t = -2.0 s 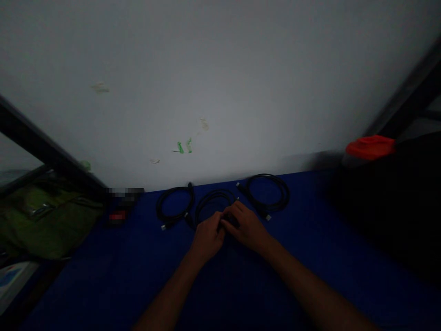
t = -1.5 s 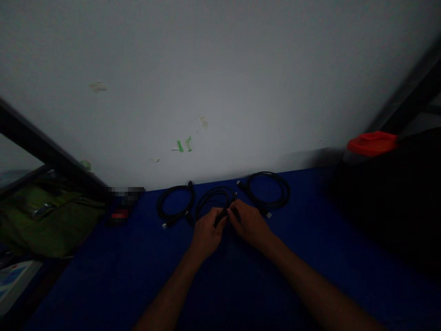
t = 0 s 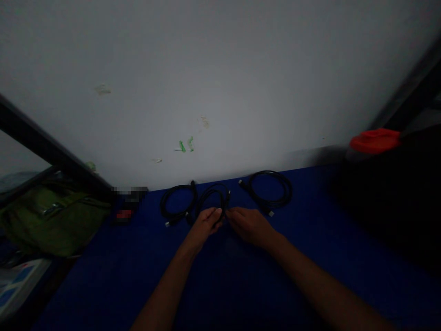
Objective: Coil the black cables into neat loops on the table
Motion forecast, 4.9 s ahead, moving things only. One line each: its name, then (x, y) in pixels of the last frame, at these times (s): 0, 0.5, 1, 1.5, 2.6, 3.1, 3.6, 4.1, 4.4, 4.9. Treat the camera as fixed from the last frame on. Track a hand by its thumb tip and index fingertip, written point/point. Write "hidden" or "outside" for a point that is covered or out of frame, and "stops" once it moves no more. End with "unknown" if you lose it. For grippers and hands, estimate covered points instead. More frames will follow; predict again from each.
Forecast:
coiled black cable: (209, 205) (210, 204) (211, 204) (212, 203) (212, 204) (212, 198) (224, 200) (228, 205) (219, 203) (219, 204)
left hand: (224, 208)/(223, 218) (224, 207)/(220, 221) (226, 209)/(222, 221) (224, 209)/(222, 222) (225, 209)/(224, 220) (218, 206)/(214, 198) (231, 227)/(226, 220) (236, 230)/(230, 232) (228, 218)/(221, 227) (227, 214)/(228, 227)
right hand: (230, 221)/(227, 220) (227, 221)/(224, 221) (228, 215)/(231, 219) (230, 214)/(229, 218) (229, 214)/(230, 219) (222, 217)/(225, 219) (239, 198)/(237, 203) (246, 191)/(244, 194) (250, 187)/(248, 192) (247, 210)/(247, 214)

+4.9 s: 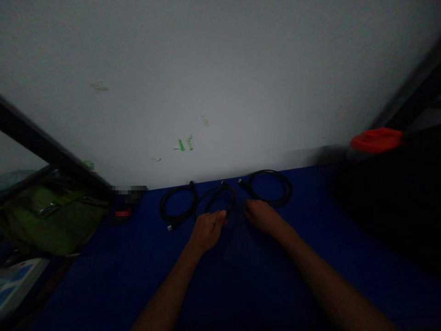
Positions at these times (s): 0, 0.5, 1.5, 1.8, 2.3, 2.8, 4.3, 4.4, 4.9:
left hand: (226, 213)/(227, 227) (218, 208)/(221, 202) (228, 218)/(222, 215) (230, 221)/(225, 218) (228, 218)/(224, 216) (229, 217)/(224, 213) (227, 216)/(226, 211) (227, 217)/(227, 210) (227, 221)/(230, 220)
right hand: (247, 209)/(246, 213) (236, 217)/(232, 217) (228, 217)/(229, 215) (231, 220)/(228, 217) (230, 219)/(231, 218) (231, 223)/(229, 221) (228, 210)/(232, 217) stops

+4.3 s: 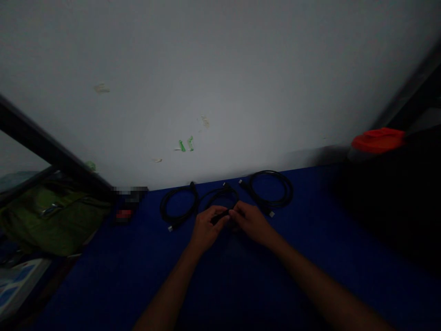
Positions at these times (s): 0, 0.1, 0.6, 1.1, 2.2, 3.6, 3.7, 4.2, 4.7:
left hand: (228, 217)/(227, 212) (228, 218)/(227, 211) (228, 222)/(231, 221) (225, 213)/(226, 228) (223, 208)/(224, 221) (224, 209)/(218, 221) (224, 209)/(218, 221) (224, 208)/(218, 222) (224, 207)/(221, 225)
right hand: (229, 211)/(233, 218) (228, 211)/(232, 216) (229, 214)/(233, 218) (228, 221)/(230, 225) stops

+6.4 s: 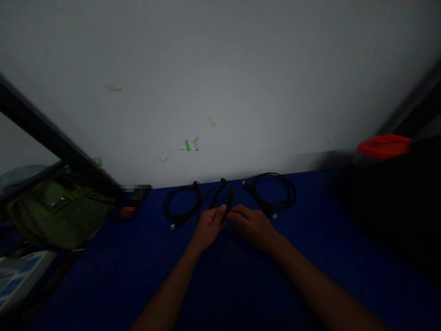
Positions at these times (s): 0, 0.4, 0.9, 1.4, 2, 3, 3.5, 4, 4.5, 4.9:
coiled black cable: (218, 201) (219, 201) (219, 202) (198, 191) (179, 202) stops
coiled black cable: (273, 192) (273, 192) (273, 192) (273, 192) (272, 192) (222, 201) (220, 202) stops
left hand: (226, 205)/(224, 224) (226, 206)/(223, 225) (226, 208)/(225, 225) (212, 204)/(210, 216) (196, 198)/(191, 206) (229, 213)/(227, 223) (229, 215)/(226, 216) (231, 214)/(227, 222) (227, 208)/(229, 221) (229, 209)/(229, 221)
right hand: (235, 220)/(225, 219) (233, 221)/(228, 222) (231, 221)/(228, 223) (230, 216)/(230, 210) (261, 201)/(263, 199) (240, 209)/(243, 201) (234, 211)/(240, 218) (237, 222)/(232, 223) (235, 215)/(235, 217) (234, 212)/(235, 214)

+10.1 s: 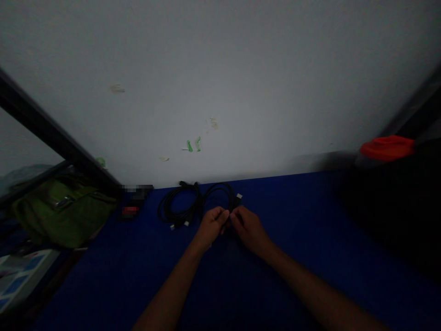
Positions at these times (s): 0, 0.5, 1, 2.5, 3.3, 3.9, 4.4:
coiled black cable: (218, 203) (219, 203) (221, 203) (174, 197) (175, 207) stops
left hand: (231, 209)/(227, 220) (231, 211)/(229, 220) (229, 208)/(227, 203) (195, 202)/(189, 206) (220, 206)/(215, 211) (234, 224)/(231, 230) (233, 225)/(231, 228)
right hand: (232, 214)/(231, 220) (231, 215)/(234, 221) (228, 214)/(231, 218) (240, 200)/(236, 209) (239, 206)/(247, 215) (236, 216)/(240, 223) (235, 217)/(239, 223)

